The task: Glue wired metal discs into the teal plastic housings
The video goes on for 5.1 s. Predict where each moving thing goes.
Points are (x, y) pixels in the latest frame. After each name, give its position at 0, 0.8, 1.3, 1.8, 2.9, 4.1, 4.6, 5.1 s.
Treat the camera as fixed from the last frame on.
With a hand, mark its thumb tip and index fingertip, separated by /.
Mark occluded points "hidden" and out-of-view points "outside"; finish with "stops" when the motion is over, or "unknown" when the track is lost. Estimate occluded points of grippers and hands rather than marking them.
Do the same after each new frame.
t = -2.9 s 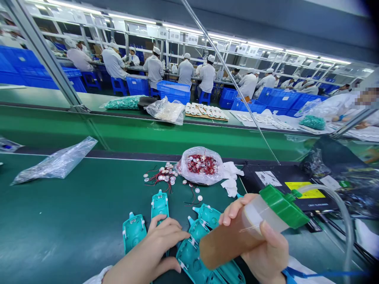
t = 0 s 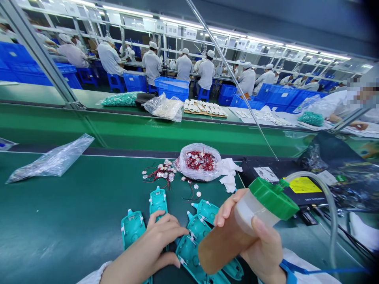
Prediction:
glue syringe with green cap: (244, 225) (244, 223) (244, 225) (251, 239) (260, 243) (252, 203) (258, 205) (287, 198)
teal plastic housing: (134, 235) (134, 235) (134, 235) (134, 235) (134, 235) (135, 267) (142, 268) (133, 250)
teal plastic housing: (158, 208) (158, 208) (158, 208) (158, 208) (158, 208) (161, 243) (165, 257) (154, 234)
teal plastic housing: (197, 264) (197, 264) (197, 264) (197, 264) (197, 264) (197, 264) (197, 264) (201, 256)
left hand: (184, 265)/(193, 239) (186, 266)/(195, 239) (187, 266)/(195, 241) (188, 265)/(197, 240) (189, 268)/(191, 230) (155, 234)/(167, 217) (158, 237)/(169, 220) (179, 248)/(198, 222)
right hand: (254, 218)/(239, 202) (252, 217)/(237, 202) (250, 222)/(235, 204) (253, 261)/(236, 220) (263, 238)/(246, 214) (280, 180)/(261, 180) (286, 185)/(265, 181) (325, 182)/(299, 178)

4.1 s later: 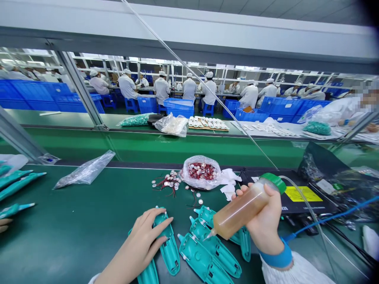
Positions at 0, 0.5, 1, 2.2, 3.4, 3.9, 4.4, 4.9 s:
glue syringe with green cap: (246, 207) (250, 207) (274, 201) (277, 204) (234, 216) (233, 216) (233, 216) (235, 219)
teal plastic housing: (146, 267) (152, 264) (145, 244) (155, 257) hidden hidden hidden hidden
teal plastic housing: (168, 243) (171, 255) (162, 233) (172, 249) (204, 252) (207, 253) stops
teal plastic housing: (203, 261) (203, 261) (204, 256) (228, 247) stops
left hand: (163, 234)/(173, 220) (165, 236)/(175, 223) (184, 251)/(199, 223) (164, 257)/(174, 224) (200, 259)/(197, 226) (198, 260)/(197, 226) (198, 258)/(196, 226) (198, 256)/(197, 225)
right hand: (267, 185)/(253, 186) (270, 188)/(256, 187) (303, 186)/(283, 183) (301, 190)/(284, 186) (244, 199)/(237, 194) (243, 201)/(236, 196) (243, 202)/(235, 197) (243, 206)/(235, 198)

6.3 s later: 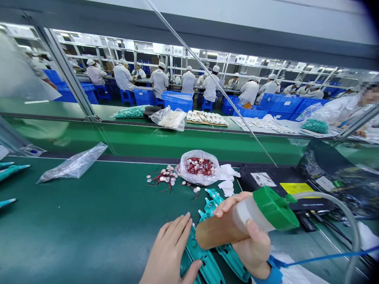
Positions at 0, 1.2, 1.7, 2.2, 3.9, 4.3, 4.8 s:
right hand: (248, 217)/(233, 211) (249, 215)/(239, 203) stops

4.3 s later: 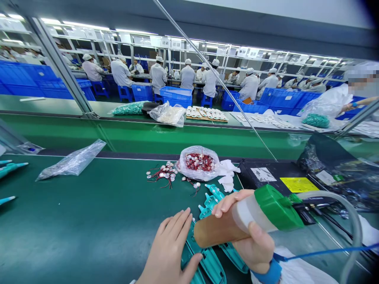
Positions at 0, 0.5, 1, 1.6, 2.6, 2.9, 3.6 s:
glue syringe with green cap: (242, 219) (240, 213) (244, 210) (258, 205) (234, 231) (232, 229) (228, 232)
left hand: (196, 250)/(194, 217) (197, 250)/(195, 217) (197, 250)/(194, 216) (162, 234)/(170, 217) (173, 237)/(177, 240) stops
right hand: (252, 219)/(239, 202) (248, 204)/(238, 192) (254, 201)/(243, 190) (283, 191)/(262, 183) (252, 224)/(233, 206) (247, 220)/(230, 207) (245, 225)/(228, 207)

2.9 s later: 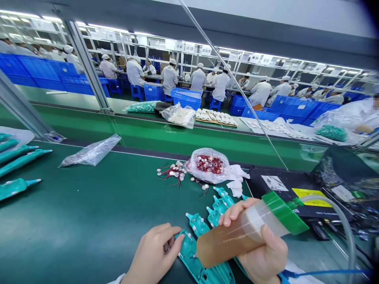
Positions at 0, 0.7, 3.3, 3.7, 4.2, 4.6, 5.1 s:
glue syringe with green cap: (248, 230) (245, 232) (255, 239) (255, 236) (251, 237) (250, 232) (253, 232)
right hand: (264, 223)/(245, 208) (262, 227)/(244, 208) (266, 246)/(245, 218) (267, 247)/(248, 221) (271, 245)/(247, 217) (266, 235)/(244, 214) (267, 239)/(248, 214)

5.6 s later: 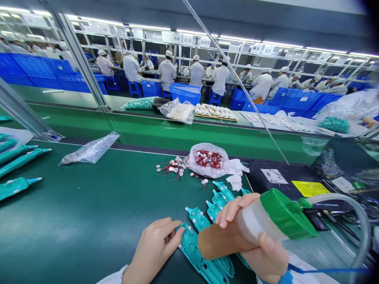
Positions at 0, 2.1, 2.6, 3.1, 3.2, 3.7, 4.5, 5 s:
glue syringe with green cap: (252, 225) (280, 168) (284, 166) stops
wired metal disc: hidden hidden (180, 166) (183, 161) (184, 160) (218, 167) (269, 207) (264, 218)
left hand: (182, 228)/(183, 236) (174, 198)/(175, 200) (182, 170)/(180, 171) (183, 157)/(182, 162) (184, 152)/(183, 157) (217, 163)/(213, 169) (244, 186)/(249, 193) (248, 208)/(246, 211)
right hand: (266, 238)/(246, 210) (285, 160)/(290, 176) (312, 168)/(307, 193) (272, 195)/(276, 216) (258, 195)/(268, 214) (235, 193)/(237, 181) (279, 211)/(274, 220) (273, 222)/(270, 226)

